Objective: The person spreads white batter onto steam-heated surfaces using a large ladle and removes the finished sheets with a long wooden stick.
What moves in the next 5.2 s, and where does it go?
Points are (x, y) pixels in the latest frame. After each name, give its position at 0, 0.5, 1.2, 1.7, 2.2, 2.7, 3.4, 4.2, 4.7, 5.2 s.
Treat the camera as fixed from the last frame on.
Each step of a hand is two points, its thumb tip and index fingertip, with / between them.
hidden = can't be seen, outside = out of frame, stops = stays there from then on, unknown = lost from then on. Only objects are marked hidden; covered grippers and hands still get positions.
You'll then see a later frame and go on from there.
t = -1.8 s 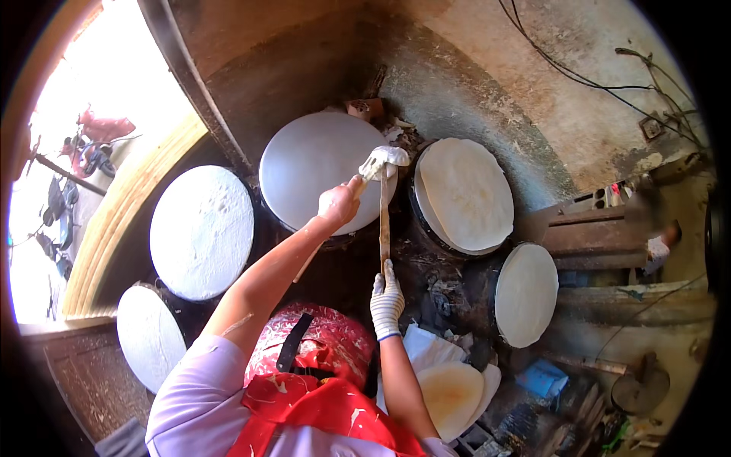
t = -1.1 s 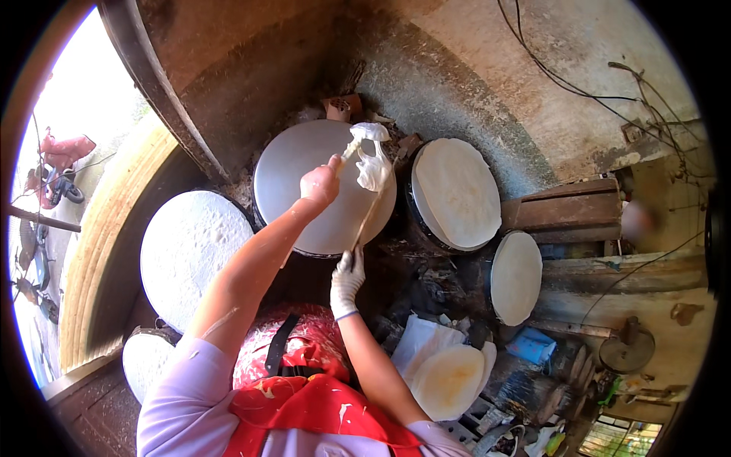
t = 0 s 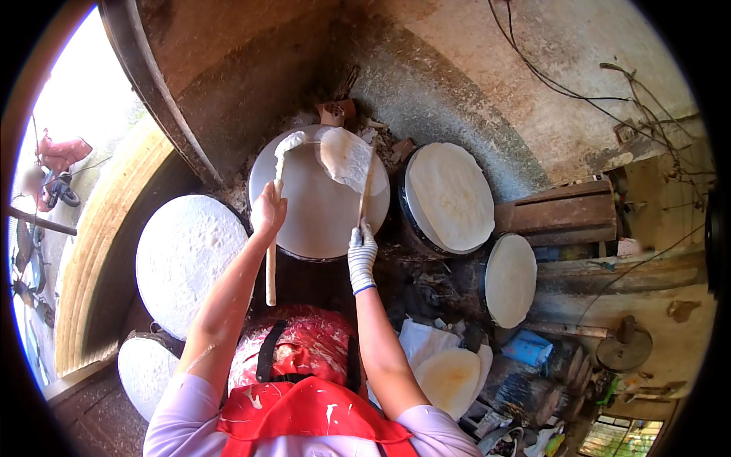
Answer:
long-handled ladle: (278, 191) (268, 209) (258, 228) (253, 240) (249, 273) (254, 290) (247, 288) (253, 275) (250, 312) (270, 318)
long wooden stick: (365, 194) (355, 174) (324, 181) (312, 187) (309, 205) (310, 200) (341, 212) (280, 273) (353, 270) (309, 280)
left hand: (283, 200)/(276, 185) (277, 201)/(276, 207) (258, 220)/(265, 227) (253, 237)/(260, 243) (249, 270)/(257, 274) (256, 290)/(264, 294) (247, 283)/(255, 286) (248, 285)/(266, 279) (245, 319)/(261, 316) (261, 324)/(280, 317)
right hand: (356, 228)/(361, 219) (358, 221)/(358, 213) (349, 217)/(344, 210) (350, 215)/(345, 210) (361, 219)/(352, 212) (360, 203)/(352, 198) (387, 229)/(381, 221) (282, 290)/(276, 292) (363, 301)/(350, 302) (334, 308)/(327, 314)

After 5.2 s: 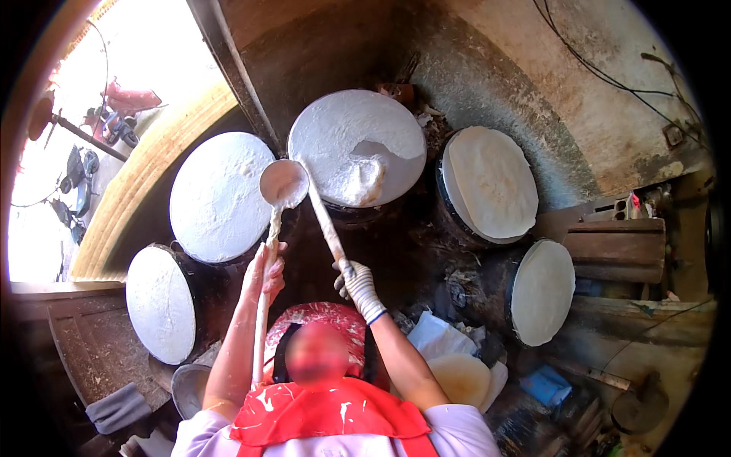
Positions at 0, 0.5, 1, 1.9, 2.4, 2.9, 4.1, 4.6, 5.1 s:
long-handled ladle: (272, 243) (304, 243) (302, 244) (299, 244) (296, 242) (292, 246) (304, 180) (295, 154) (257, 172)
long wooden stick: (327, 226) (414, 203) (381, 227) (418, 175) (394, 173) (404, 179) (409, 208) (356, 240) (368, 204)
left hand: (261, 245)/(282, 246) (292, 245)/(314, 244) unknown
right hand: (344, 260)/(337, 268) (433, 226)/(426, 242) (416, 253)/(413, 266) (438, 205)/(428, 221) (398, 214)/(407, 194) (398, 210)/(401, 200) (427, 234)/(417, 233) (370, 288)/(378, 271) (360, 253)/(376, 236)

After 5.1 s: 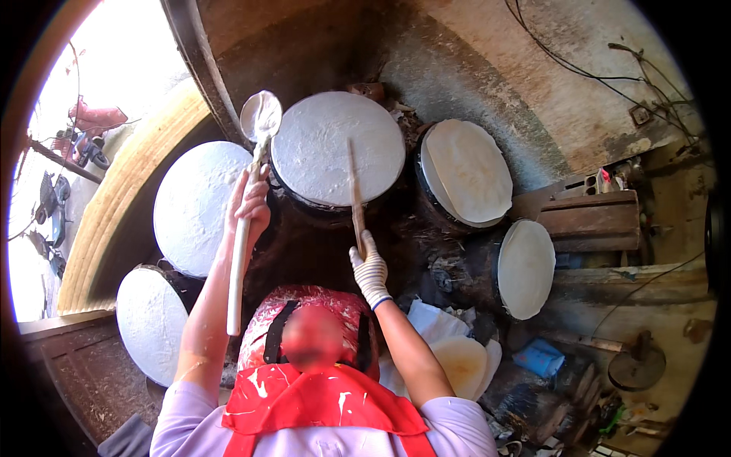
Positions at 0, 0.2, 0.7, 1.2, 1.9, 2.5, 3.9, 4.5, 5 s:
long-handled ladle: (252, 179) (271, 188) (324, 192) (365, 216) (418, 274) (298, 294) (259, 374) (272, 370) (456, 245)
long wooden stick: (356, 203) (324, 203) (428, 125) (621, 304) (395, 318) (417, 292) (248, 356) (290, 346) (485, 272)
round cooked batter sheet: (468, 171) (468, 171) (478, 167) (535, 251) (442, 351) (456, 372) stops
left hand: (243, 173)/(265, 168) (258, 187)/(282, 180) (309, 194)/(338, 184) (354, 208)/(379, 214) (412, 268)/(426, 277) (295, 296)/(307, 296) (250, 373)/(256, 366) (268, 371)/(274, 364) (460, 247)/(462, 248)
right hand: (353, 250)/(366, 233) (351, 247)/(359, 228) (457, 177)/(466, 169) (577, 304)/(573, 297) (398, 359)/(408, 351) (403, 333)/(402, 333) (312, 361)/(299, 354) (341, 349)/(325, 335) (478, 334)/(489, 319)

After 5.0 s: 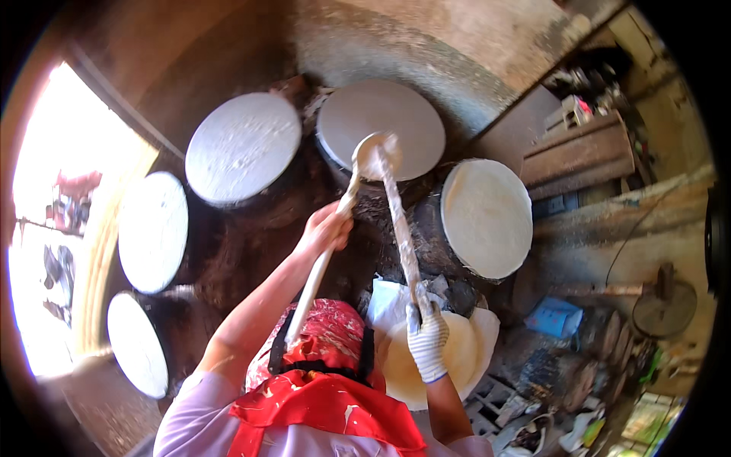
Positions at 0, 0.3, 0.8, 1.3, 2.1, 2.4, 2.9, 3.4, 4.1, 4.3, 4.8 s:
long-handled ladle: (344, 209) (407, 156) (402, 133) (387, 116) (361, 113) (348, 115) (335, 123) (328, 133) (319, 136) (309, 143) (302, 147)
long wooden stick: (401, 232) (437, 194) (416, 194) (412, 126) (411, 147) (422, 140) (383, 131) (392, 136) (397, 125) (371, 141) (373, 142)
left hand: (346, 210)/(354, 211) (415, 159)/(416, 158) (399, 144)/(410, 124) (384, 125)/(391, 107) (363, 120)/(363, 104) (353, 120)/(349, 108) (342, 127)/(335, 118) (337, 133)/(331, 130) (325, 133)/(325, 135) (314, 140)/(315, 141) (306, 146)/(307, 148)
right hand: (411, 308)/(420, 288) (426, 253)/(438, 238) (380, 240)/(393, 234) (384, 143)/(395, 147) (387, 172)/(396, 173) (401, 172)/(409, 171) (384, 165)/(390, 160) (401, 174)/(407, 166) (413, 159)/(414, 151) (401, 174)/(401, 164) (408, 167)/(404, 160)

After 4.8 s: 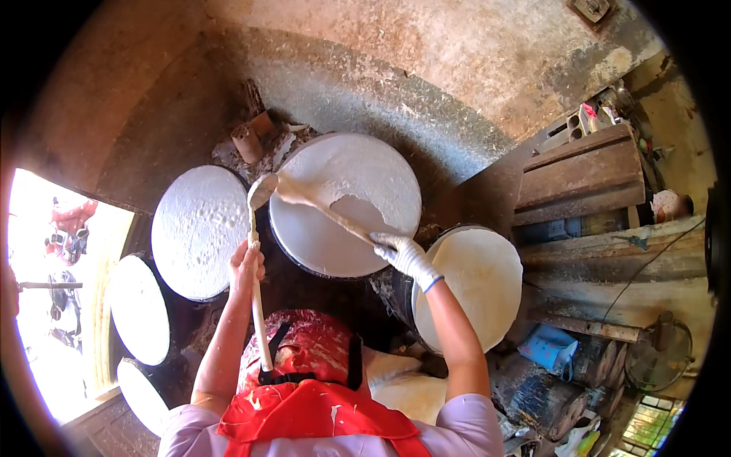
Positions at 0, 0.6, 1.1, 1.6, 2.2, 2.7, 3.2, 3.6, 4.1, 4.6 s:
long-handled ladle: (252, 246) (241, 249) (246, 276) (220, 270) (210, 288) (231, 294) (257, 308) (262, 311) (249, 300) (244, 308)
long wooden stick: (337, 218) (358, 222) (371, 241) (301, 263) (321, 293) (336, 286) (364, 281) (386, 282) (357, 293) (405, 246)
left hand: (255, 245)/(260, 243) (240, 246)/(246, 243) (248, 280)/(253, 275) (214, 276)/(232, 271) (204, 291)/(220, 283) (223, 298)/(239, 288) (249, 312)/(265, 299) (253, 315)/(270, 303) (239, 301)/(259, 291) (234, 311)/(253, 301)
right hand: (378, 249)/(375, 237) (390, 241)/(388, 231) (386, 292)/(391, 279) (281, 302)/(288, 292) (314, 324)/(309, 316) (341, 326)/(334, 331) (379, 319)/(370, 326) (400, 317)/(392, 328) (381, 330)/(372, 337) (405, 262)/(406, 265)

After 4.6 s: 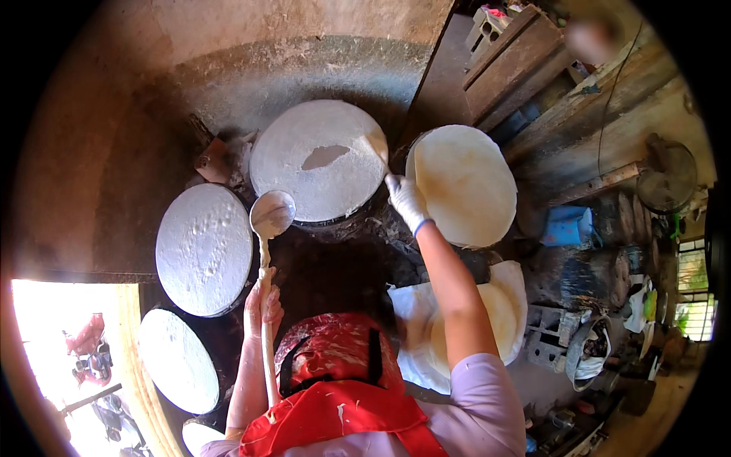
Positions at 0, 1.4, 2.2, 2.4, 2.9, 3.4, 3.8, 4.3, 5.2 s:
long-handled ladle: (265, 279) (256, 272) (263, 214) (282, 221) (232, 186) (221, 217) (257, 220) (277, 234) (362, 319)
long wooden stick: (383, 166) (341, 189) (365, 212) (328, 225) (337, 218) (281, 237) (399, 150) (610, 196) (507, 366)
round cooked batter sheet: (464, 185) (464, 185) (464, 185) (464, 185) (464, 185) (464, 185) (464, 185) (535, 193) (447, 308)
left hand: (256, 284)/(271, 270) (244, 280)/(263, 265) (267, 200)/(275, 206) (282, 206)/(291, 213) (232, 171)/(244, 169) (213, 214)/(225, 204) (246, 217)/(265, 202) (268, 232)/(291, 225) (350, 317)/(375, 312)
right hand: (389, 177)/(393, 184) (360, 232)/(362, 217) (383, 235)/(375, 233) (340, 247)/(332, 244) (340, 271)/(349, 257) (313, 267)/(312, 247) (413, 199)/(428, 190) (549, 229)/(549, 233) (488, 361)/(484, 362)

